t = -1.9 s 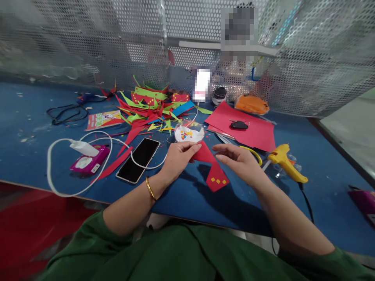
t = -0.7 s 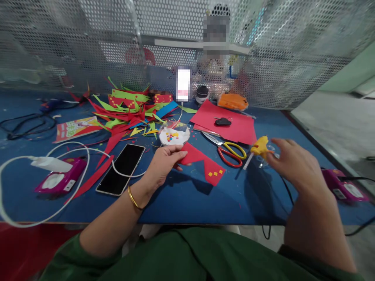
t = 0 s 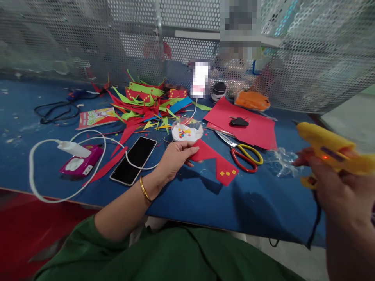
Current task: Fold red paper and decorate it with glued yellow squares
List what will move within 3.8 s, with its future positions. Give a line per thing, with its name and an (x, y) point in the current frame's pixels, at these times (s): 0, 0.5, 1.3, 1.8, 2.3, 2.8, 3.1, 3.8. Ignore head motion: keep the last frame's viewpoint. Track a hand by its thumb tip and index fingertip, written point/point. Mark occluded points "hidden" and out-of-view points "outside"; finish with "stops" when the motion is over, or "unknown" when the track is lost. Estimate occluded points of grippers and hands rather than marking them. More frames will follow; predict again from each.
red paper cutout with yellow squares: (215, 158) (206, 151) (203, 154) stops
yellow hot glue gun: (259, 155) (221, 155) (220, 159) stops

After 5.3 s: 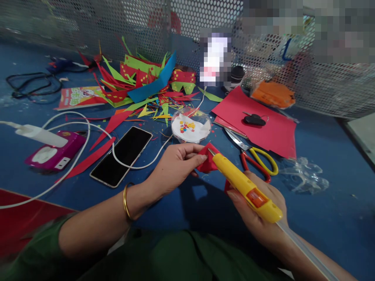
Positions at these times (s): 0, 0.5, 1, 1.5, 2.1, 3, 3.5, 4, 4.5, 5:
red paper cutout with yellow squares: (209, 161) (209, 161) (209, 161) (209, 161) (211, 159) (228, 169) (228, 170) (228, 176) (224, 175) (225, 177)
yellow hot glue gun: (248, 188) (248, 188) (247, 191) (249, 193) (249, 189) (326, 162) (348, 178) (300, 152) stops
left hand: (212, 156)/(215, 151) (211, 156)/(215, 152) (211, 156)/(215, 152) (210, 156)/(214, 152) (210, 155)/(214, 154) (213, 156)/(211, 152) (211, 156)/(210, 152) (209, 160)/(213, 160) (206, 161)/(215, 160) (205, 163)/(214, 163)
right hand: (228, 189)/(236, 194) (228, 189)/(238, 196) (228, 189)/(235, 194) (229, 192)/(235, 195) (229, 189)/(240, 196) (273, 159)/(277, 160) (307, 172)/(316, 183) unknown

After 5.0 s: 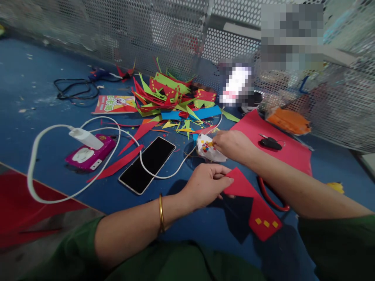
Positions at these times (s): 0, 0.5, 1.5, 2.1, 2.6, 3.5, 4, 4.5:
small yellow paper square: hidden (212, 143) (221, 143) (256, 175) (247, 182) stops
left hand: (232, 181)/(241, 182) (232, 181)/(241, 182) (231, 180)/(239, 182) (236, 178)/(242, 175) (242, 183)/(233, 169) (242, 184)/(239, 185) (242, 183)/(240, 184) (241, 184)/(234, 174)
right hand: (216, 143)/(218, 147) (219, 140)/(217, 144) (223, 144)/(220, 145) (258, 174)/(257, 177) (252, 182)/(250, 185) (246, 182)/(244, 186) (246, 182)/(246, 184) (249, 182)/(248, 185)

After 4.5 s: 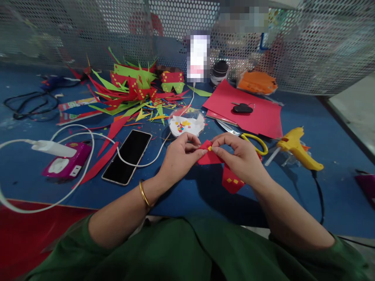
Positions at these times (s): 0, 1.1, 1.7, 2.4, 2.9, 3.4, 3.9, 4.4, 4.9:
red paper cutout with yellow squares: (218, 159) (217, 162) (220, 169) (216, 170) (216, 170) (217, 169) (218, 171) stops
small yellow paper square: (210, 148) (209, 148) (212, 127) hidden hidden hidden hidden hidden hidden
left hand: (207, 152)/(201, 145) (207, 152)/(208, 149) (205, 152)/(204, 149) (202, 155)/(203, 153) (202, 155)/(203, 153) stops
right hand: (214, 147)/(214, 150) (212, 147)/(212, 151) (210, 127)/(214, 131) (184, 122)/(187, 120) (189, 120)/(189, 119) (190, 116)/(189, 116) (185, 132)/(184, 135) (183, 130)/(183, 135) (181, 131)/(184, 136)

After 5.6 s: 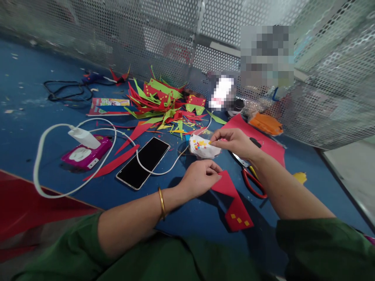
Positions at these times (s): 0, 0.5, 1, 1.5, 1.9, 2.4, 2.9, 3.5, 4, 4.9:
small yellow paper square: (210, 143) (220, 138) (224, 137) (213, 144) (215, 140) (220, 137) (220, 136) (221, 141) (232, 150) (246, 165)
right hand: (210, 143)/(211, 144) (221, 139)/(219, 141) (224, 136)/(224, 141) (214, 141)/(217, 138) (215, 137)/(214, 138) (215, 132)/(222, 143) (219, 130)/(218, 137) (223, 136)/(219, 140) (233, 148)/(228, 144) (249, 165)/(246, 161)

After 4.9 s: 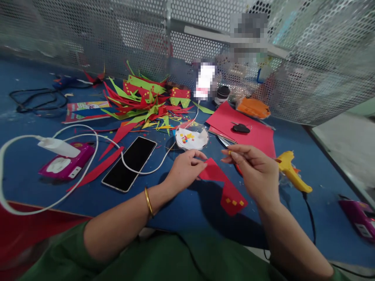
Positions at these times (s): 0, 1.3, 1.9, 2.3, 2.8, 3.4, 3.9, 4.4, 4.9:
red paper cutout with yellow squares: (224, 182) (215, 174) (217, 173) (227, 176) (229, 176) (222, 177) (217, 177) (216, 175) (225, 180)
small yellow paper square: (229, 153) hidden (216, 162) (218, 163) (223, 162) (216, 165) stops
left hand: (207, 165)/(206, 161) (217, 166)/(215, 168) (216, 165)/(217, 167) (217, 166)/(218, 167) (217, 166)/(217, 166) (216, 167)/(212, 164) (214, 167)/(212, 165) (214, 165)/(213, 165) (216, 167)/(214, 166)
right hand: (232, 152)/(230, 149) (220, 166)/(210, 161) (222, 165)/(213, 158) (227, 161)/(224, 161) (224, 161)/(224, 164) (219, 164)/(218, 167) (216, 163)/(216, 166) (217, 163)/(218, 166) (216, 164)/(219, 160)

